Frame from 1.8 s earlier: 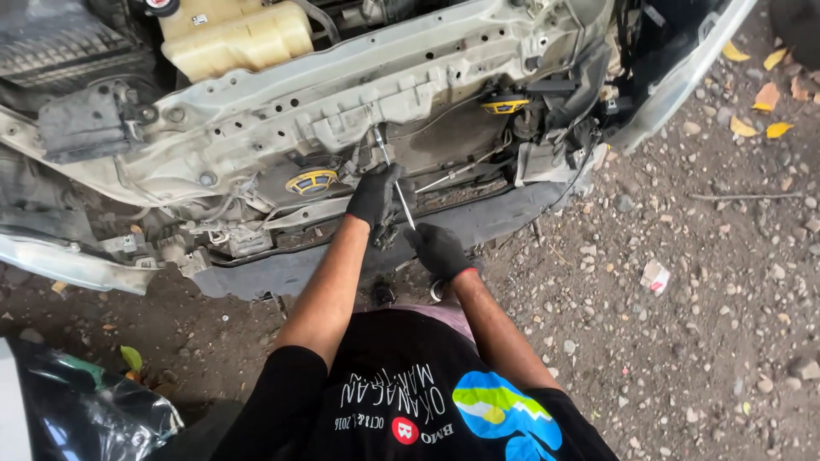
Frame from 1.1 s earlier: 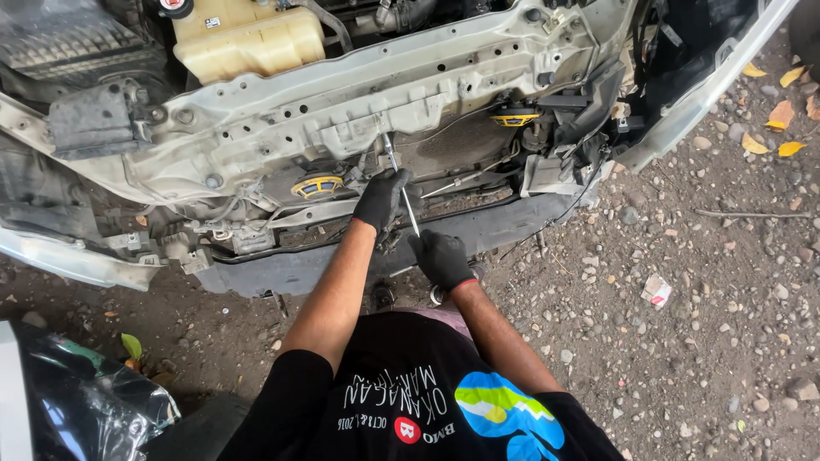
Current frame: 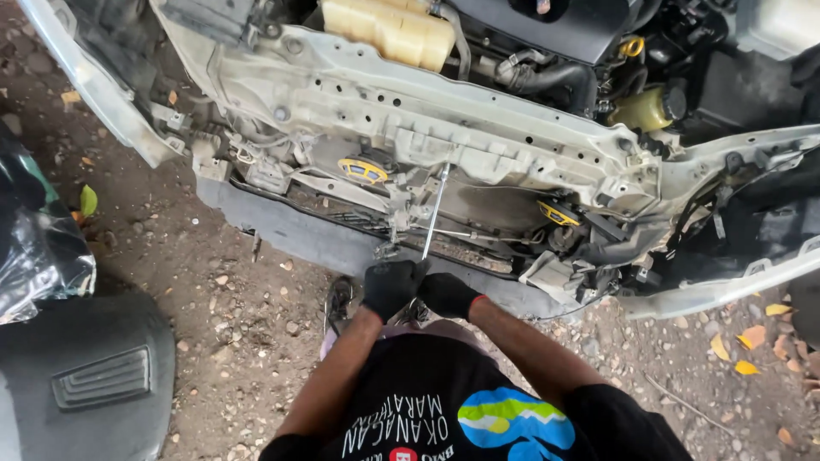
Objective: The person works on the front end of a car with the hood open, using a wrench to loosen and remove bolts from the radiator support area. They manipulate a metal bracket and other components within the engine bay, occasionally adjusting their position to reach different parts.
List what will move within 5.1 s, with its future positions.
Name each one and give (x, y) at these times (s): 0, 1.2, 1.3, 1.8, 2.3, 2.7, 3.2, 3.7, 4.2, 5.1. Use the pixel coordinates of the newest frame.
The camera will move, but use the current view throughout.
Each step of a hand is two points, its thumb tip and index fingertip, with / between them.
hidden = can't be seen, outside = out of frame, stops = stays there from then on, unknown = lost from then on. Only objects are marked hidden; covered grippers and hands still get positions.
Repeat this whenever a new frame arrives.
T-handle socket wrench: (433, 224) (479, 253) stops
left hand: (428, 266)/(411, 281) (484, 255)/(481, 261) (485, 260)/(478, 264) (482, 247)/(481, 251) (475, 239)/(478, 243) (471, 231)/(477, 237) (469, 225)/(477, 237) (472, 215)/(477, 227) (472, 214)/(477, 224) (470, 202)/(479, 213)
right hand: (426, 296)/(426, 299) (477, 306)/(477, 291) (476, 307)/(477, 299) (468, 301)/(454, 302) (485, 312)/(484, 309) (455, 317)/(461, 296) (469, 302)/(469, 291) (447, 309)/(439, 304) (471, 300)/(486, 286) (464, 322)/(455, 297)

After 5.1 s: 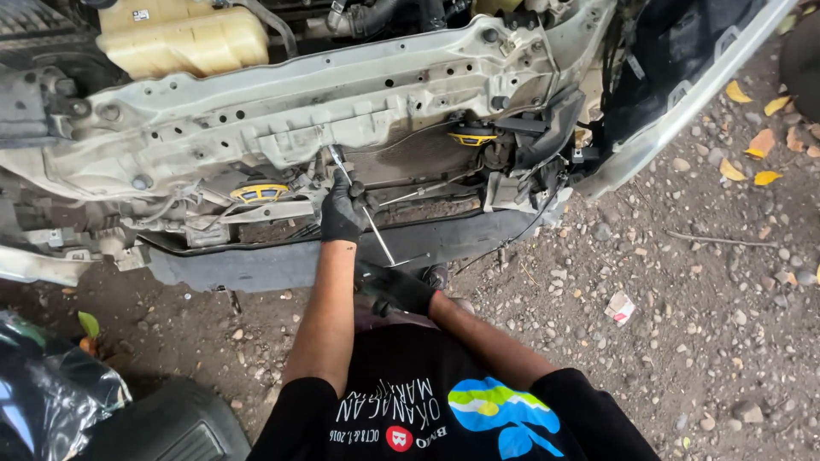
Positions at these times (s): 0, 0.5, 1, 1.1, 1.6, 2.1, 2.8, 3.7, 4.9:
T-handle socket wrench: (366, 215) (366, 211) (366, 215) (361, 218) (348, 221) (356, 215) stops
left hand: (336, 172)/(350, 178) (340, 166)/(353, 174) (341, 168)/(349, 169) (346, 167)/(351, 167) (338, 165)/(344, 165) (361, 205)/(353, 213) (359, 203)/(358, 206) (357, 204)/(358, 206) (355, 193)/(352, 200)
right hand: (369, 291)/(356, 271) (416, 259)/(372, 266) (387, 273)/(382, 257) (385, 278)/(384, 271) (356, 257)/(343, 248) (359, 244)/(363, 243) (351, 243)/(353, 245) (355, 248)/(362, 250) (355, 242)/(360, 243)

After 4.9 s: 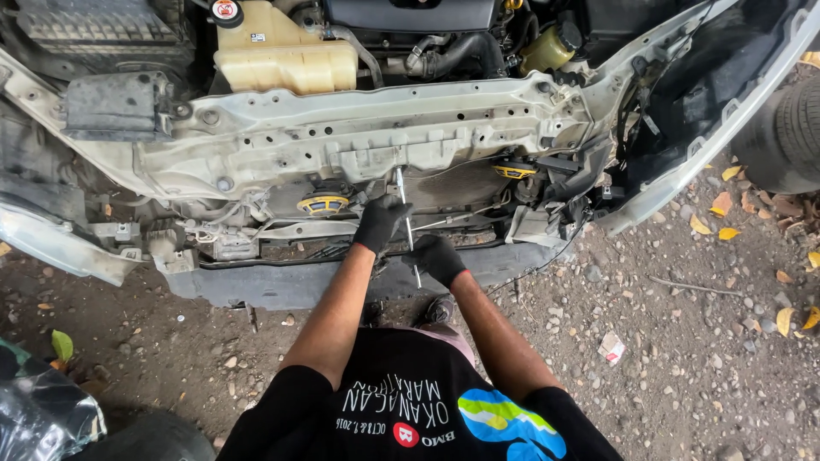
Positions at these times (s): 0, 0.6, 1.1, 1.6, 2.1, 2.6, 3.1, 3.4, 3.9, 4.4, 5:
T-handle socket wrench: (410, 230) (404, 235) (403, 235) (412, 243) (448, 265) (490, 323) (476, 274) (499, 247) (505, 247) (517, 239) (536, 274)
left hand: (412, 207)/(407, 213) (409, 196)/(405, 200) (401, 194)/(399, 192) (395, 175)/(399, 172) (401, 174)/(405, 165) unknown
right hand: (408, 253)/(411, 254) (409, 249)/(399, 254) (404, 250)/(397, 247) (407, 257)/(416, 259) (450, 282)/(454, 281) (496, 344)/(491, 343) (475, 290)/(469, 289) (499, 256)/(491, 255) (518, 280)/(513, 281) (534, 275)/(524, 269) (542, 303)/(536, 306)

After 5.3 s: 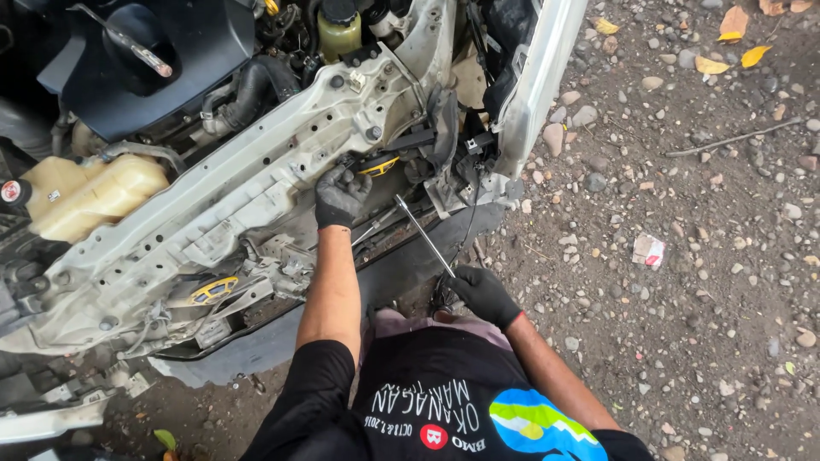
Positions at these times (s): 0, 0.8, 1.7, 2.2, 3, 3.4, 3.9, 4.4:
T-handle socket wrench: (433, 248) (404, 217) (434, 210) (437, 220) (462, 225) (509, 224) (513, 226) (503, 222)
left hand: (338, 165)/(340, 171) (378, 172)/(391, 171) (405, 169)/(412, 165) (371, 170)/(357, 155) (350, 176)/(367, 166) (343, 176)/(359, 157) (349, 167)/(363, 153) (351, 180)/(368, 162)
right hand: (450, 282)/(453, 289) (417, 256)/(417, 257) (449, 247)/(442, 251) (455, 256)/(451, 265) (479, 265)/(473, 269) (540, 261)/(533, 267) (549, 266)/(540, 271) (537, 260)/(531, 266)

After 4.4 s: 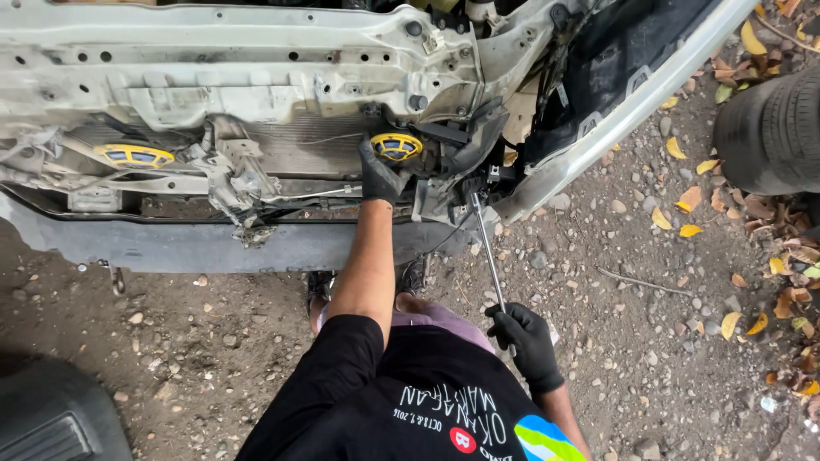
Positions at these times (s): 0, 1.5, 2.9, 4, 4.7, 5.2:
T-handle socket wrench: (491, 262) outside stops
T-handle socket wrench: hidden outside outside (411, 249) (407, 211) (404, 205)
left hand: (361, 135)/(386, 129) (227, 312)/(243, 318) (201, 264)/(210, 274) (417, 245)/(428, 250) (414, 203)/(421, 209) (412, 206)/(419, 211)
right hand: (500, 313)/(489, 315) outside outside (400, 325)/(404, 310) (394, 268)/(415, 282) (389, 259)/(402, 272)

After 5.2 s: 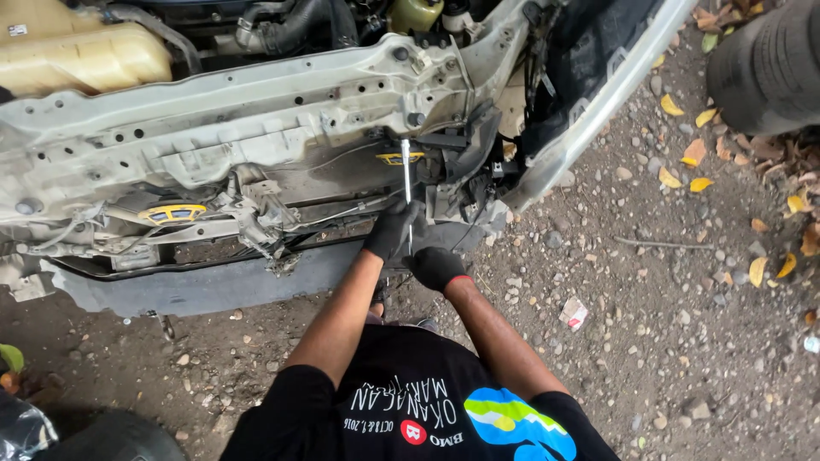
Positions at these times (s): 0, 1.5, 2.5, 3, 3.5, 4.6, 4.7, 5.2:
T-handle socket wrench: (409, 205) (399, 216) (402, 222) (405, 218) (402, 218) (402, 217) (404, 214) (410, 205)
left hand: (417, 205)/(424, 209) (397, 209)/(410, 221) (400, 207)/(407, 217) (408, 214)/(412, 217) (402, 203)/(411, 209) (401, 183)/(412, 192) (401, 183)/(413, 192) (419, 189)/(413, 197)
right hand: (404, 260)/(418, 270) (387, 271)/(377, 265) (375, 288)/(374, 284) (424, 279)/(428, 279) (376, 292)/(377, 270) (438, 276)/(414, 265) (447, 258)/(414, 257) (406, 243)/(411, 245)

